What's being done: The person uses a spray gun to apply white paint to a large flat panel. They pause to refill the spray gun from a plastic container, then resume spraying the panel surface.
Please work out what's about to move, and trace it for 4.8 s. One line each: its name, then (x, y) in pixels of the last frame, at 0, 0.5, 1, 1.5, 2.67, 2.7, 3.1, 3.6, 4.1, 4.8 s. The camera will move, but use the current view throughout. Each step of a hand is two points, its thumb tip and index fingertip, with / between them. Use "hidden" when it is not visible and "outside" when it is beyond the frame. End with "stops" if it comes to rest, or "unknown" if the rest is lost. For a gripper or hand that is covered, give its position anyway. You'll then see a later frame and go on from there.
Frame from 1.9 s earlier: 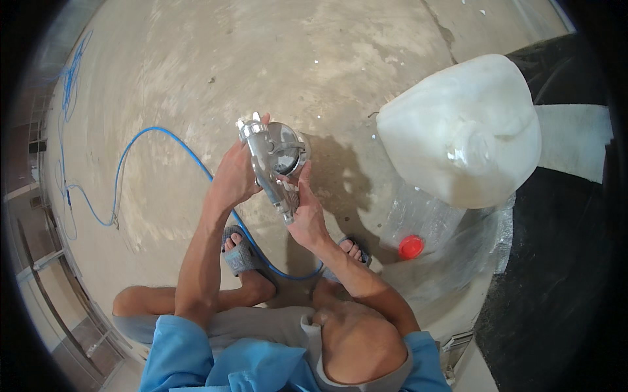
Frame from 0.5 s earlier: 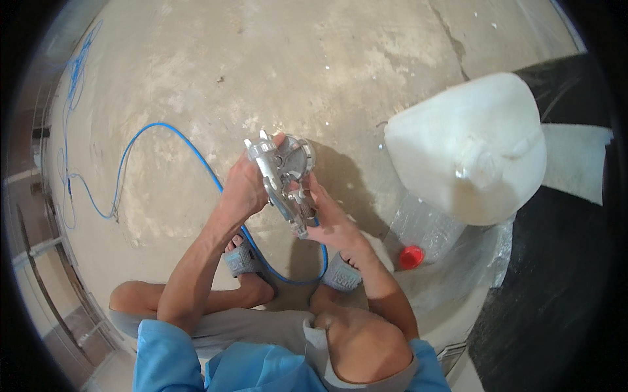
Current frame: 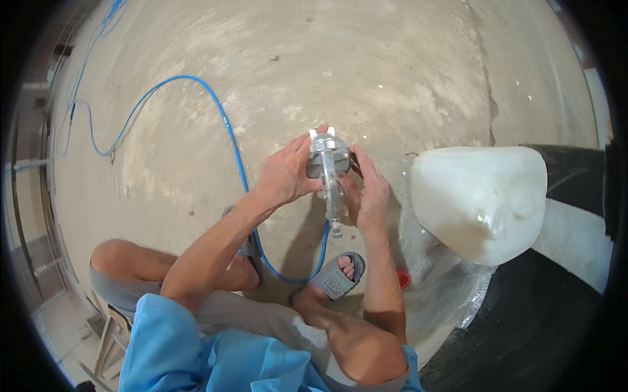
silver metal spray gun with cup: (329, 169) (339, 170) (344, 168) (348, 168) (355, 167) (357, 166) (341, 173) (329, 169) (327, 171) (357, 169)
left hand: (321, 185)/(324, 136) (327, 185)/(315, 127) (310, 175)/(319, 147) (308, 175)/(315, 149) (305, 148)/(316, 141) (305, 146)/(317, 140) (304, 130)/(320, 137) (301, 141)/(312, 137) (306, 147)/(311, 137) (321, 165)/(309, 161)
right hand: (339, 175)/(356, 146) (347, 170)/(358, 155) (351, 170)/(373, 142) (354, 170)/(381, 141) (361, 172)/(375, 150) (361, 173)/(373, 150) (343, 181)/(359, 159) (331, 175)/(351, 152) (334, 181)/(350, 160) (360, 194)/(372, 177)

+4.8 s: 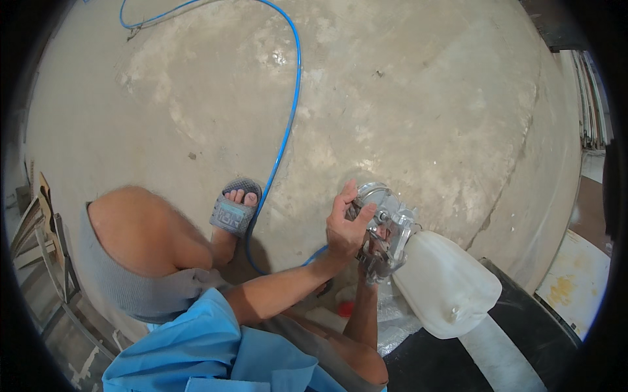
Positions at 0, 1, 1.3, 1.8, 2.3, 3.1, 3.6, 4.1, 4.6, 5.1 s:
silver metal spray gun with cup: (386, 220) (368, 209) (360, 204) (353, 200) (351, 204) (355, 219) (351, 220) (342, 223) (327, 220) (330, 215)
left hand: (371, 207)/(357, 192) (366, 190)/(361, 188) (358, 187)/(357, 186) (347, 187)/(342, 173) (352, 197)/(344, 174) (340, 178)/(346, 171) (363, 204)/(375, 197) (356, 203)/(369, 210) (353, 205)/(358, 205) (344, 198)/(355, 200)
right hand: (369, 235)/(384, 226) (368, 220)/(382, 213) (361, 217)/(382, 216) (363, 220)/(376, 206) (356, 218)/(378, 204) (355, 228)/(370, 218) (353, 226)/(366, 215) (349, 233)/(362, 218) (337, 232)/(352, 217) (313, 279)/(350, 263)

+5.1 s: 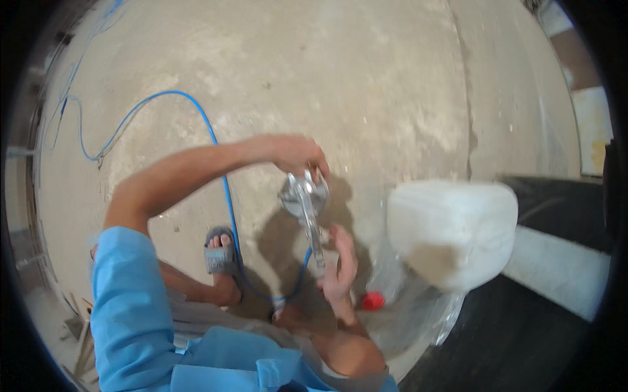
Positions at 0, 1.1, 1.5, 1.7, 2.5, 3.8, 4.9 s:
black cloth rag: hidden hidden hidden hidden hidden (29, 262) (41, 293)

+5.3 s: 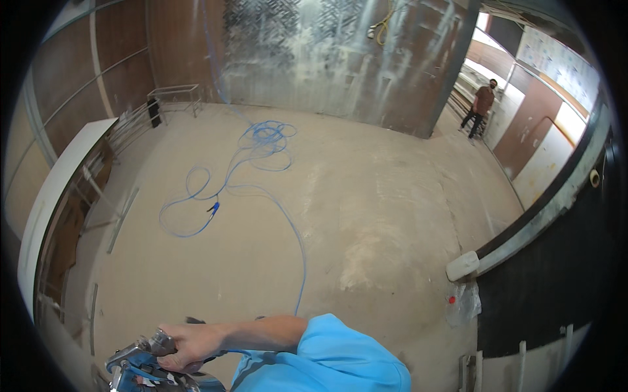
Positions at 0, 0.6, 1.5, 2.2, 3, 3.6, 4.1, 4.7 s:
silver metal spray gun with cup: (147, 370) outside outside outside (103, 329) (87, 329) (93, 376) (132, 386)
long blue air hose: (303, 260) (267, 250) (243, 292) (234, 287) (214, 338) outside outside outside
black cloth rag: (194, 322) (193, 357) outside (123, 368) outside outside hidden hidden
left hand: (186, 337)/(182, 333) (199, 367)/(194, 361) outside (108, 349)/(109, 346) (132, 391)/outside outside unknown
right hand: (156, 371)/(150, 377) (248, 375)/(209, 374) outside outside (136, 317)/(123, 312) (111, 301)/(96, 292) (81, 347)/(95, 354) (121, 379)/(121, 375)

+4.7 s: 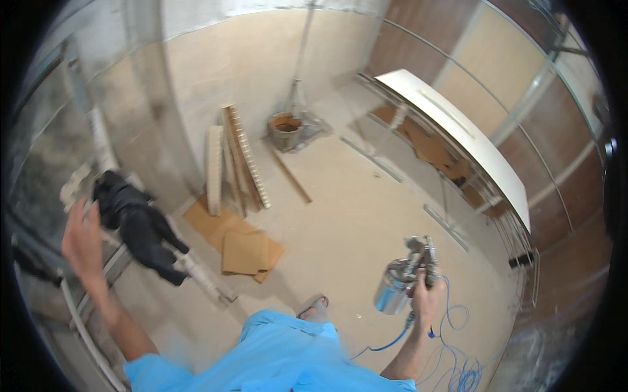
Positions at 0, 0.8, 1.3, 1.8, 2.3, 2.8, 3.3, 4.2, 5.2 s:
silver metal spray gun with cup: (407, 274) (401, 272) (397, 316) (388, 362) (452, 319) (472, 318) (470, 332) (460, 346) (461, 336)
long blue air hose: (383, 347) (417, 302) (384, 349) (352, 384) (374, 329) (405, 335) (401, 327) (411, 316) (421, 304)
left hand: (95, 208)/(86, 199) (385, 306)/(395, 298) (358, 328)/(365, 329) (352, 377)/(357, 371) (312, 308)/(313, 311) (344, 314)/(342, 313) (451, 293)/(457, 292) (449, 311)/(453, 311) (462, 313)/(467, 312)
right hand: (419, 271)/(420, 271) (402, 278)/(409, 270) (410, 313)/(413, 308) (406, 375)/(408, 363) (467, 332)/(468, 323) (483, 331)/(486, 319) (473, 343)/(481, 333) (457, 355)/(468, 352) (455, 342)/(466, 337)

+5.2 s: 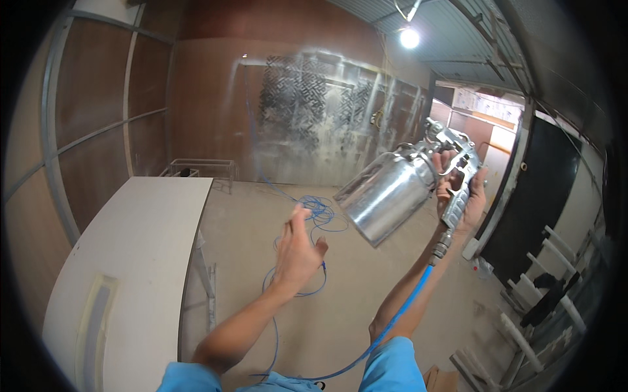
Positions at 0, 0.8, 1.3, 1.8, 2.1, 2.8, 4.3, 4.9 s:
silver metal spray gun with cup: (417, 179) (432, 228) (424, 263) (402, 312) (376, 312) (358, 326) (258, 272) (67, 191)
long blue air hose: (363, 357) (375, 345) (341, 360) outside outside outside outside (109, 341)
left hand: (318, 221)/(303, 205) (325, 219)/(346, 221) (292, 311)/(278, 296) (174, 380)/(172, 372) (173, 381)/(177, 377) (301, 350)/(320, 333) outside outside
right hand: (490, 170)/(453, 152) (480, 229)/(463, 213) (465, 270)/(453, 260) (442, 308)/(430, 297) (424, 300)/(404, 291) (446, 321)/(418, 296) (261, 252)/(273, 222) (69, 170)/(74, 153)

